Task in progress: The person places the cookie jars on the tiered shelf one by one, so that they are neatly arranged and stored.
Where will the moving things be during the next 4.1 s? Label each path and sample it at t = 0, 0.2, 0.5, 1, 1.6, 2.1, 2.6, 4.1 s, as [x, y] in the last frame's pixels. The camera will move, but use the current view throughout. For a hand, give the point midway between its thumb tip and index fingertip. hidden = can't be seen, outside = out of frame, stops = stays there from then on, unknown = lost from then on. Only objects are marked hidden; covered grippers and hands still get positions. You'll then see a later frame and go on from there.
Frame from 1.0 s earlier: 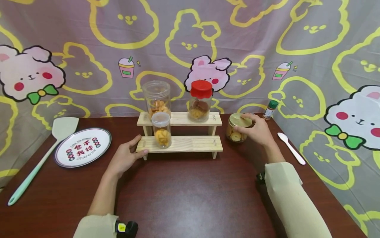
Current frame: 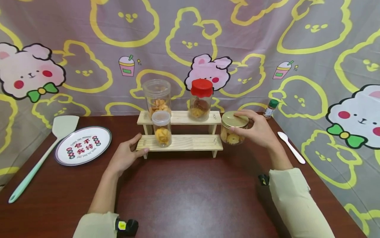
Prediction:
cookie jar with gold lid: [233, 128] [230, 129] [224, 128] [215, 129] [210, 130] [205, 132] [201, 134] [200, 136]
right hand: [233, 121] [230, 121] [224, 122] [215, 124] [209, 125] [203, 126] [200, 129] [199, 131]

